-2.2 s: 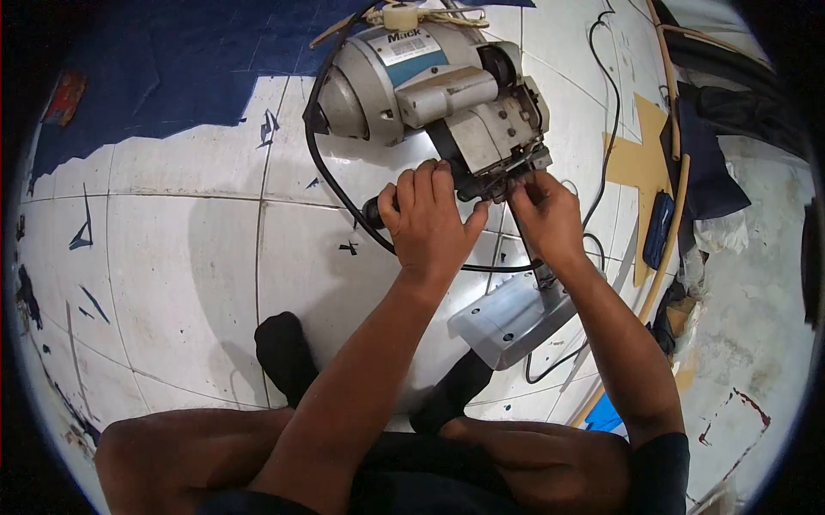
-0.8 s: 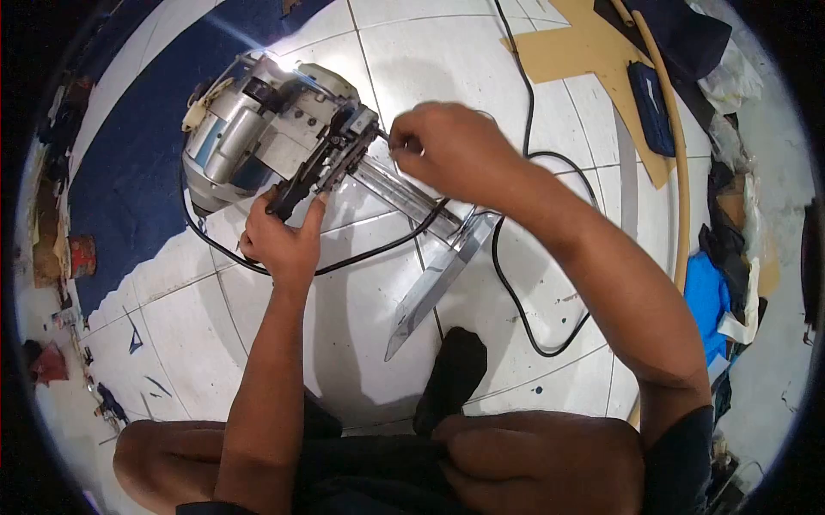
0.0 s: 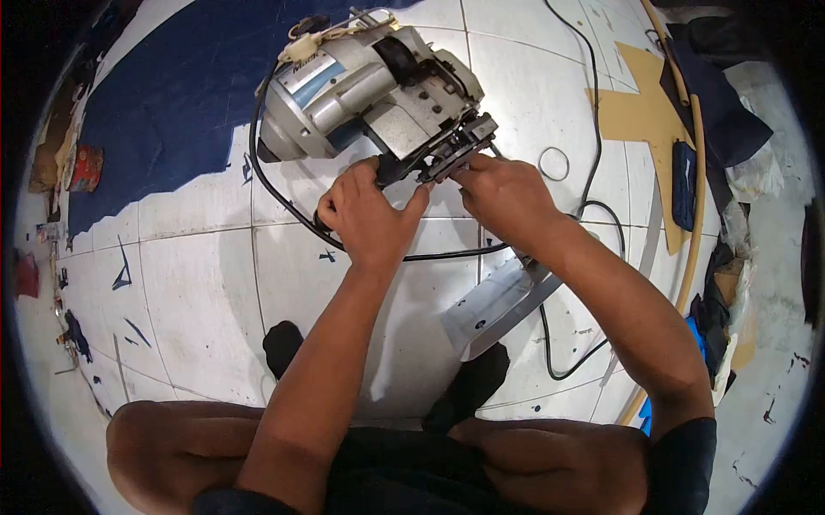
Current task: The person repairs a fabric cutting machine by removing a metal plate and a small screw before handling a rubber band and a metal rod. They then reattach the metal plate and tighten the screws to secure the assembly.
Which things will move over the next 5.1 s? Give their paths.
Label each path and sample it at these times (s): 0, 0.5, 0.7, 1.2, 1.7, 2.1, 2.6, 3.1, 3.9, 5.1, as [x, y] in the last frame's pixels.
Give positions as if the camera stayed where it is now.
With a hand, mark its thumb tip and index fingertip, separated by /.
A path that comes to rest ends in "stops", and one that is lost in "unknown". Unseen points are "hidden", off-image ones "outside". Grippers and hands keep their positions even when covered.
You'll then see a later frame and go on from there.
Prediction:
left hand: [421, 191]/[371, 163] [421, 190]/[371, 162] [419, 191]/[370, 162] [424, 189]/[372, 161] [422, 190]/[371, 165] [424, 188]/[369, 163] [434, 226]/[429, 207] [450, 208]/[438, 207] [443, 212]/[429, 213] [462, 248]/[467, 246]
right hand: [472, 193]/[453, 172] [488, 200]/[484, 188] [483, 208]/[471, 185] [473, 222]/[460, 180] [509, 201]/[509, 192] [521, 192]/[524, 182] [621, 164]/[617, 161] [611, 193]/[606, 192] [598, 190]/[597, 186] [503, 259]/[505, 245]

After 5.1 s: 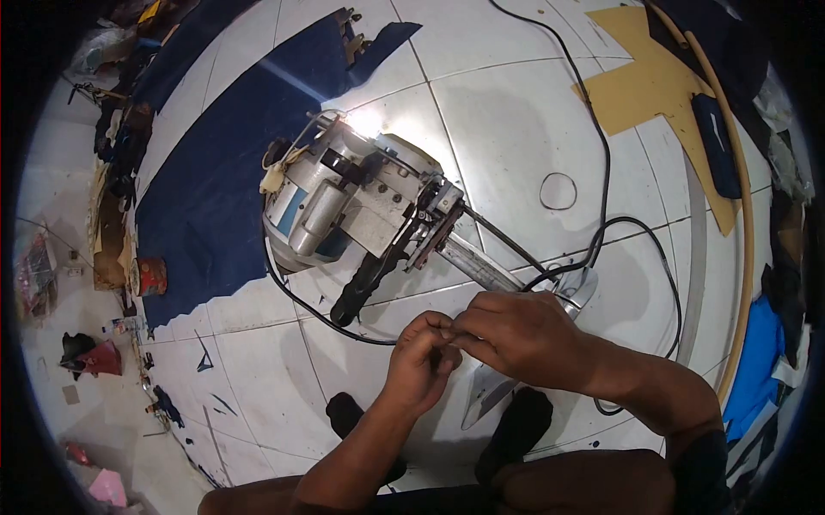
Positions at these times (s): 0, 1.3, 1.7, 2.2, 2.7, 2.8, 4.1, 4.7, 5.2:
small metal screw: [450, 332] [494, 278] [508, 263] [476, 256] [424, 241] stops
left hand: [440, 332]/[447, 327] [416, 292]/[397, 283] [402, 283]/[342, 260] [406, 278]/[343, 251] [405, 278]/[345, 254] [405, 278]/[344, 253] [406, 277]/[352, 260] stops
right hand: [464, 346]/[464, 332] [510, 290]/[513, 284] [518, 268]/[522, 261] [489, 261]/[492, 253] [433, 241]/[434, 236] [431, 238]/[432, 233] [429, 243]/[428, 238] stops

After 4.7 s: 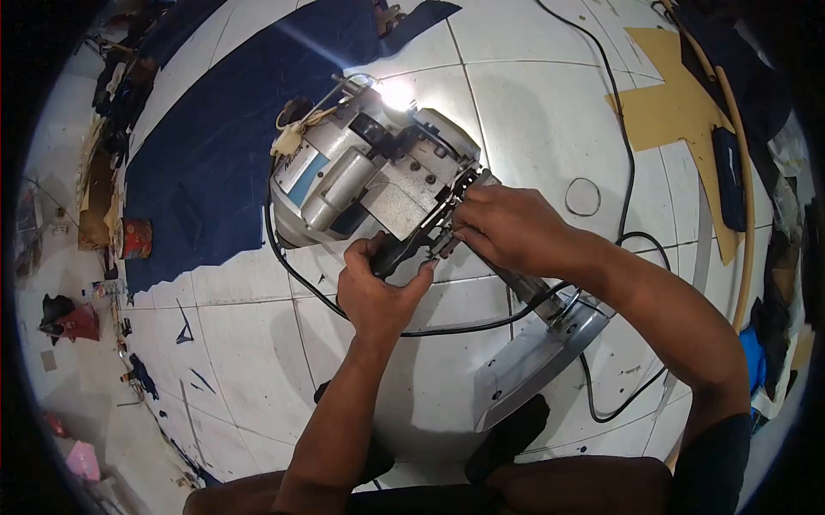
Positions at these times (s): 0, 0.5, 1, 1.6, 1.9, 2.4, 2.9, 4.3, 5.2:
small metal screw: [454, 229] [451, 230] [463, 230] [468, 236] [473, 233] [468, 233] [456, 230] hidden hidden

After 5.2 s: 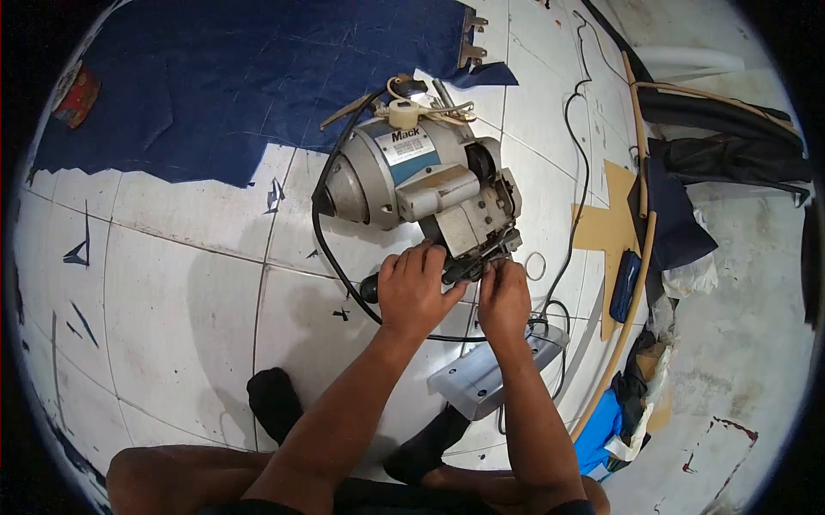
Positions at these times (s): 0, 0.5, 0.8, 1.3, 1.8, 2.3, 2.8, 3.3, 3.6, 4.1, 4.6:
left hand: [459, 283]/[439, 253] [460, 284]/[441, 249] [461, 284]/[441, 245] [468, 283]/[446, 246] [460, 282]/[435, 247] [451, 284]/[431, 242] [457, 281]/[431, 242] [462, 283]/[439, 243] [463, 283]/[434, 244] [456, 274]/[424, 239] [453, 270]/[428, 239]
right hand: [489, 268]/[494, 269] [493, 272]/[498, 272] [492, 276]/[496, 271] [576, 316]/[578, 314] [580, 299]/[579, 301] [567, 287]/[568, 287] [569, 293]/[570, 295] [566, 294]/[566, 296] [565, 295]/[566, 297] stops

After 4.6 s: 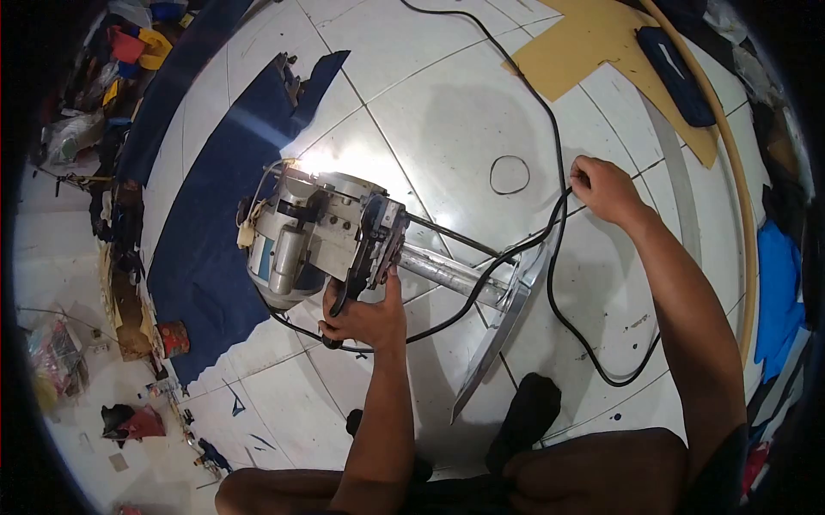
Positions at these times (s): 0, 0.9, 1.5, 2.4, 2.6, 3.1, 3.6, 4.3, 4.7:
left hand: [392, 272]/[331, 279] [389, 273]/[338, 278] [391, 278]/[341, 278] [389, 294]/[332, 281] [388, 296]/[333, 283] stops
right hand: [574, 180]/[580, 179] [546, 169]/[551, 167] [465, 196]/[471, 189] [499, 183]/[500, 179] [501, 186]/[502, 184] [468, 182]/[475, 178] [463, 190]/[465, 181] [406, 238]/[412, 246] [405, 235]/[411, 243]

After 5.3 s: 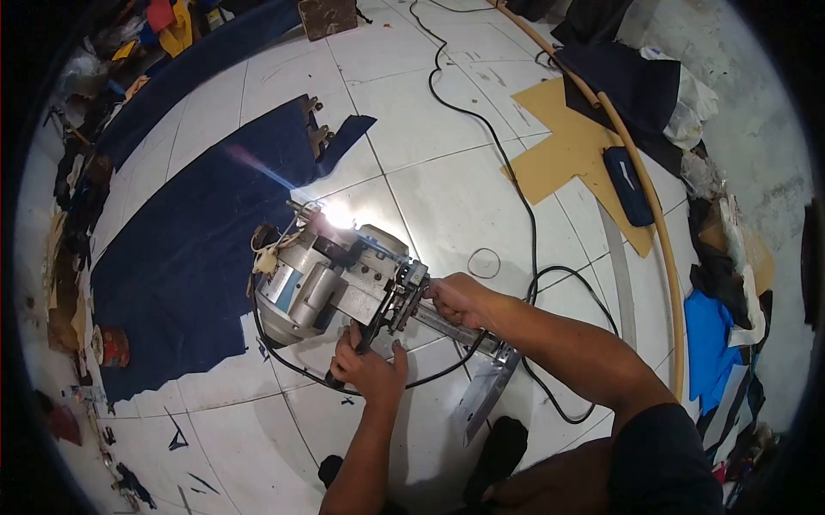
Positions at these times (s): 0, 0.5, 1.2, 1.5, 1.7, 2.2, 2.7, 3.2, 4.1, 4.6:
left hand: [395, 347]/[354, 328] [393, 347]/[351, 324] [406, 332]/[349, 323] [406, 322]/[349, 322] stops
right hand: [424, 290]/[430, 299] [425, 291]/[433, 298] [423, 290]/[435, 295] [427, 289]/[435, 294] [426, 287]/[433, 294] [423, 288]/[435, 295] [437, 274]/[438, 267] [435, 285]/[439, 273] [441, 280]/[439, 276] [433, 282]/[439, 276]

